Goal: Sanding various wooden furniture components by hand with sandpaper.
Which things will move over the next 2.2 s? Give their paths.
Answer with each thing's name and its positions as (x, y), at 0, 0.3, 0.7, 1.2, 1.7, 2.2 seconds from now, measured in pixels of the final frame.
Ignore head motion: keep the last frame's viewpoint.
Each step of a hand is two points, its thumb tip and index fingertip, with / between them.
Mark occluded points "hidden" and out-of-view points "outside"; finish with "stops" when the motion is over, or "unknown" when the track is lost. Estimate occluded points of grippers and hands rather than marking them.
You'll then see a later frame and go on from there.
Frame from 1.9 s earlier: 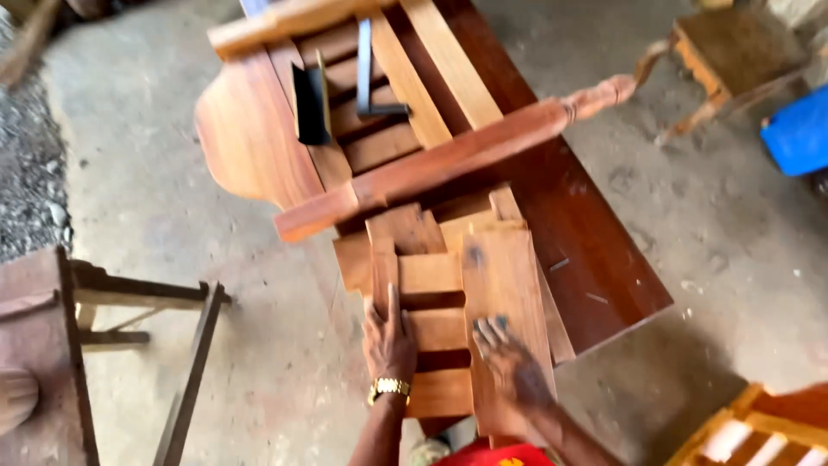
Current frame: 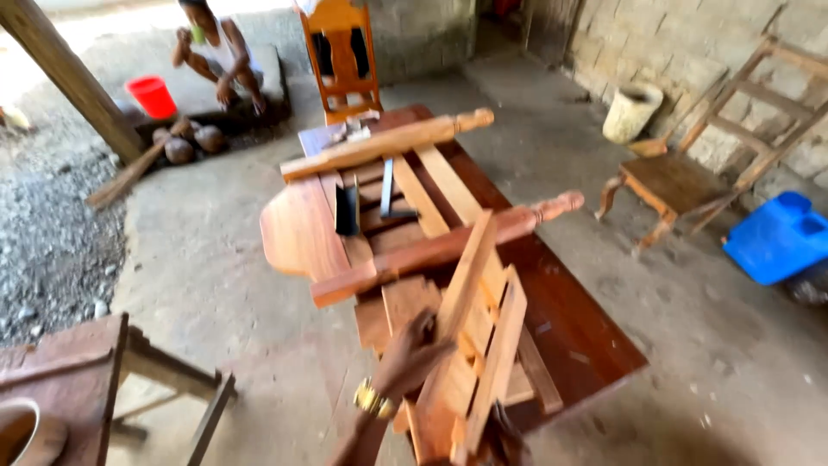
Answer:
slatted wooden panel: (468, 339) (483, 331) (493, 322) (475, 365) (463, 371) (450, 352)
dark sandpaper piece: (502, 421) (531, 436) outside outside (532, 409) (523, 368)
left hand: (451, 343)/(437, 328) (476, 352)/(459, 300) (493, 366)/(510, 306) outside/(523, 426) (434, 430)/(413, 390) (364, 318)/(355, 311)
right hand: (488, 461)/(488, 440) (539, 443)/(534, 427) outside outside (525, 435)/(516, 411) (521, 400)/(514, 377)

